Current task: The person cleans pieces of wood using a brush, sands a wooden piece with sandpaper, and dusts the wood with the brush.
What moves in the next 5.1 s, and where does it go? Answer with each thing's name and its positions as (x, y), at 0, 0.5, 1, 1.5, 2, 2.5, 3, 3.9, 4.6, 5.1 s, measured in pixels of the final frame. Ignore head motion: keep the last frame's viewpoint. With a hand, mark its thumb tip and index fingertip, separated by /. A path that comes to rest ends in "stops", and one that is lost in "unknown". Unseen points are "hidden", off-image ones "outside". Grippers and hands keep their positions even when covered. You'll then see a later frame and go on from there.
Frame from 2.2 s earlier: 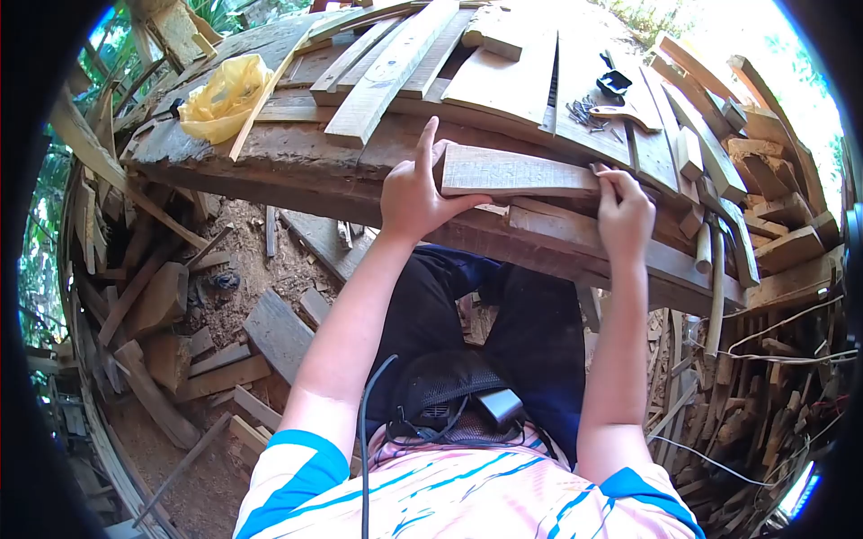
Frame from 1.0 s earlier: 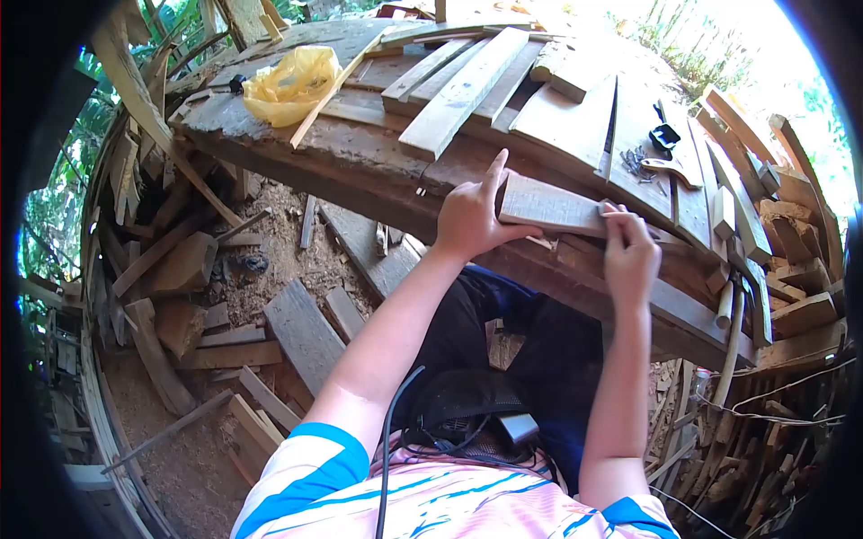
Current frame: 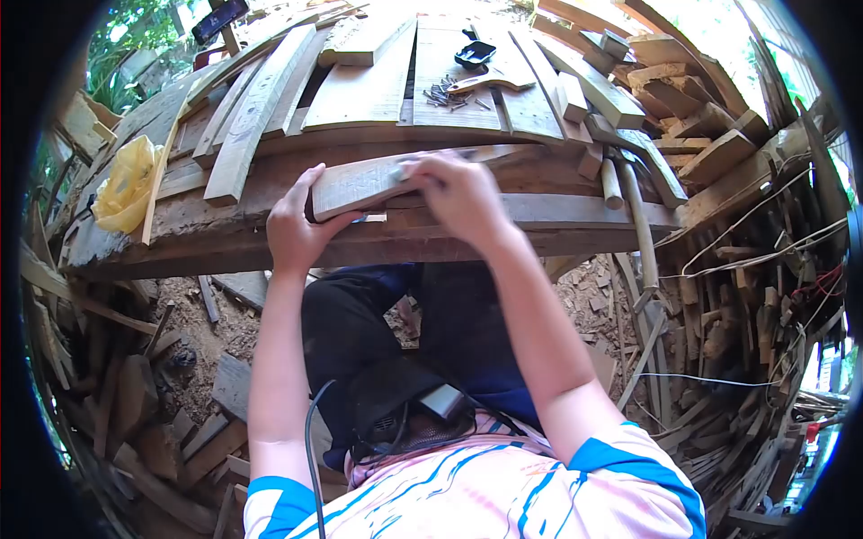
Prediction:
tapered wooden wedge: (399, 177) (406, 173) (405, 173) (391, 174) (421, 167) (397, 173) (402, 171) (420, 171) stops
folded brown sandpaper: (403, 171) (497, 143) (511, 148) (439, 150) (315, 181) (425, 152) (524, 151) (536, 150) (535, 154) (487, 142)
left hand: (357, 213)/(320, 166) (344, 200)/(321, 186) (344, 196)/(320, 186) (345, 198)/(318, 185) (346, 198)/(317, 185) (345, 196)/(316, 185) (342, 193)/(317, 185) (343, 185)/(315, 158) (349, 190)/(314, 168) (351, 191)/(314, 170)
right hand: (422, 178)/(415, 174) (502, 146)/(502, 144) (512, 153)/(512, 152) (444, 156)/(439, 153) (334, 192)/(323, 184) (438, 156)/(431, 151) (531, 153)/(529, 151) (540, 151)/(539, 151) (531, 154)/(532, 157) (493, 144)/(495, 151)

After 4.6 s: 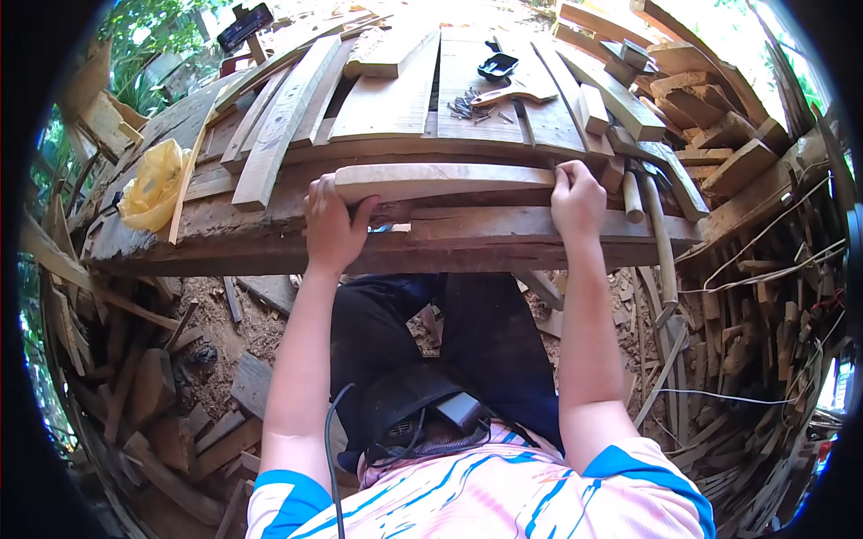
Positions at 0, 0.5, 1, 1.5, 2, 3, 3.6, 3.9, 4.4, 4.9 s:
tapered wooden wedge: (442, 179) (440, 180) (450, 173) (432, 175) (418, 178) (467, 170) (423, 176) (453, 171) (413, 189) (399, 283)
folded brown sandpaper: (557, 167) (510, 155) (411, 160) (470, 155) (504, 164) hidden (495, 160) (317, 177) (574, 179) (567, 184)
left hand: (375, 200)/(341, 178) (377, 201)/(341, 180) (363, 200)/(334, 179) (378, 197)/(331, 172) (375, 198)/(334, 177) (369, 196)/(334, 173) (373, 196)/(337, 174) (359, 201)/(330, 180) (320, 206)/(322, 196) (279, 309)/(305, 299)
right hand: (554, 167)/(554, 170) (516, 157)/(518, 164) (358, 180)/(363, 172) (474, 155)/(476, 161) (517, 169)/(513, 168) (394, 189)/(387, 179) (501, 163)/(504, 166) (361, 170)/(351, 164) (597, 188)/(608, 175) (531, 99)/(497, 84)

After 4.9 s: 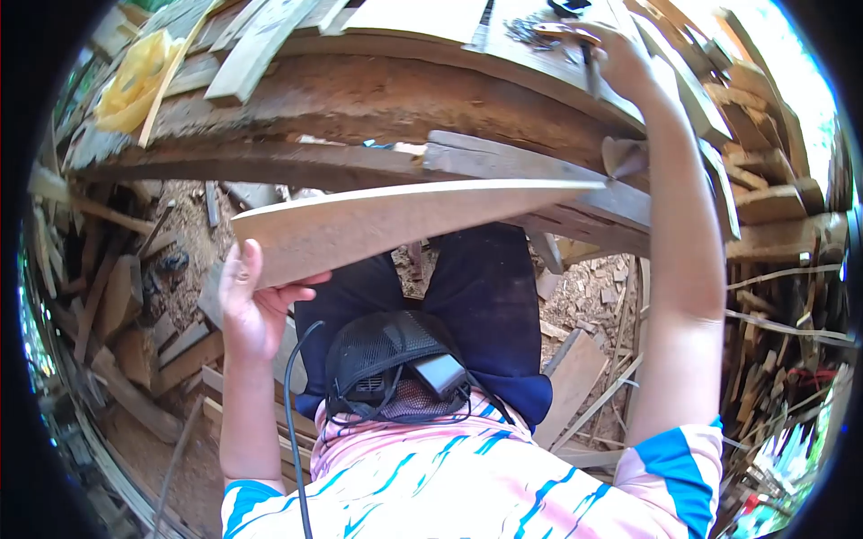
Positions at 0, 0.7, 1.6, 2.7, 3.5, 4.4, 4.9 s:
tapered wooden wedge: (398, 220) (424, 255) (476, 249) (462, 226) (454, 245) (458, 226) (460, 233)
wooden-handled paintbrush: (572, 34) (681, 54) (566, 311) (615, 205) (566, 232) (434, 285) (506, 255)
left hand: (239, 238)/(276, 224) (357, 303)/(345, 252) (407, 310)/(395, 261) (386, 283)/(384, 240) (354, 273)/(388, 243) (326, 252)/(386, 240) (331, 252)/(380, 232)
right hand: (600, 50)/(566, 20) (691, 56)/(692, 55) (577, 328)/(596, 334) (655, 182)/(639, 186) (596, 213)/(583, 198) (458, 259)/(442, 234) (551, 228)/(542, 218)

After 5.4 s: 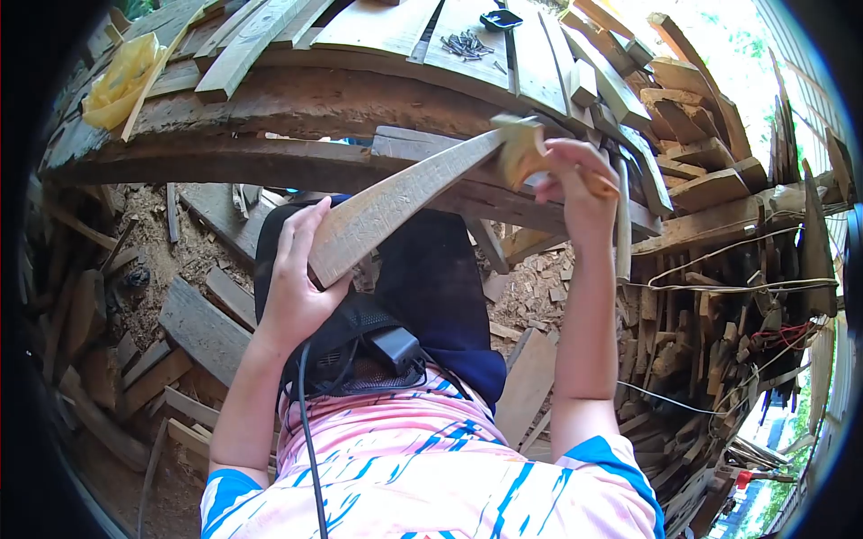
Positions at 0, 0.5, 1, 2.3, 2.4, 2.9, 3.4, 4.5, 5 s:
tapered wooden wedge: (398, 198) (397, 184) (382, 192) (362, 174) (369, 173) (382, 205) (397, 193) (400, 185) (399, 172)
wooden-handled paintbrush: (545, 160) (559, 145) (482, 169) (470, 181) (537, 155) (454, 184) (543, 171) (426, 235) (441, 231)
left hand: (344, 275)/(328, 196) (338, 266)/(339, 220) (340, 259)/(337, 226) (289, 220)/(281, 200) (290, 230)/(279, 206) (323, 248)/(310, 221) (327, 249)/(316, 225) (301, 233)/(335, 221) (292, 228)/(327, 218)
right hand: (564, 153)/(562, 143) (580, 143)/(571, 128) (521, 153)/(503, 135) (527, 158)/(514, 145) (564, 163)/(558, 149) (486, 174)/(476, 167) (564, 181)/(558, 167) (440, 240)/(427, 235) (467, 226)/(452, 216)

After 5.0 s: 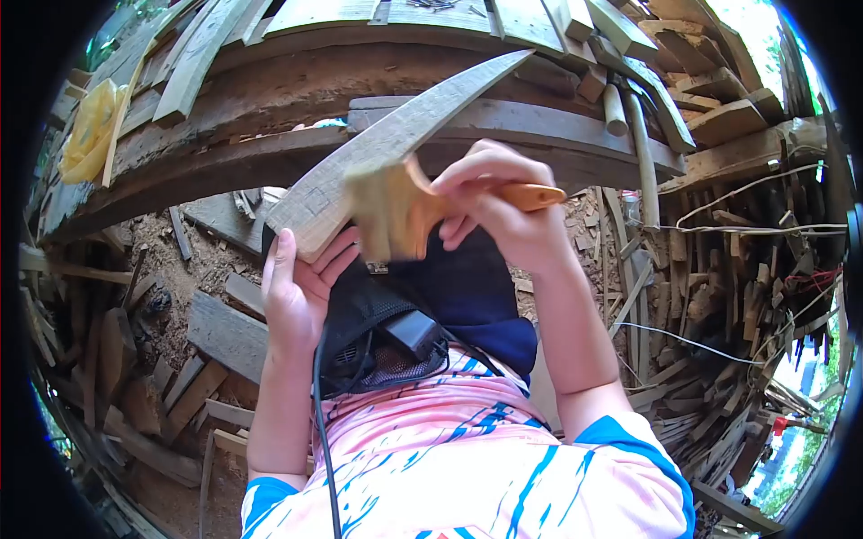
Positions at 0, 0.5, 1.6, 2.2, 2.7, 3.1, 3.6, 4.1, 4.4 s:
tapered wooden wedge: (382, 146) (401, 100) (403, 89) stops
wooden-handled paintbrush: (431, 206) (598, 122) (625, 108) (619, 99) stops
left hand: (276, 232)/(314, 211) (267, 158)/(303, 159) (315, 381)/(293, 300) (327, 375)/(306, 298) (296, 384)/(265, 296) (299, 343)/(262, 266) (296, 322)/(259, 219) (253, 377)/(142, 271) unknown
right hand: (463, 195)/(442, 187) (627, 138)/(621, 129) (612, 132)/(634, 120) (679, 167)/(698, 107) (644, 369)/(656, 224) (652, 303)/(639, 173) (663, 256)/(650, 132) (642, 238)/(641, 165) (623, 90)/(627, 62)

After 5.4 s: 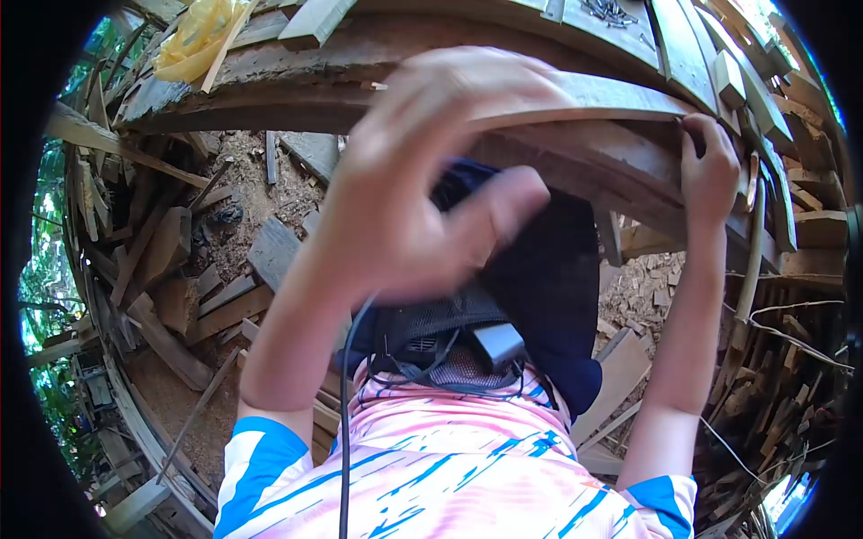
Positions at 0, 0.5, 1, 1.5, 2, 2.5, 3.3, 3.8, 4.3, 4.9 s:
tapered wooden wedge: (573, 94) (573, 103) (616, 107) (597, 107) (601, 109) (609, 107) (613, 106) (582, 104) (576, 98) (583, 100)
folded brown sandpaper: (688, 129) (555, 88) (506, 88) (493, 110) (479, 114) (532, 97) (519, 91) (557, 96) (606, 91) (523, 100)
left hand: (546, 218)/(536, 97) (529, 139)/(489, 64) (525, 143)/(470, 73) (522, 143)/(468, 74) (516, 133)/(470, 77) (520, 142)/(469, 77) (525, 147)/(470, 79) (522, 143)/(469, 77) (517, 130)/(480, 71) (515, 130)/(472, 65)
right hand: (686, 134)/(689, 116) (544, 81)/(544, 69) (503, 88)/(508, 88) (499, 116)/(497, 111) (483, 115)/(490, 114) (528, 83)/(539, 99) (525, 94)/(529, 96) (562, 99)/(569, 102) (609, 85)/(612, 89) (530, 106)/(535, 106)

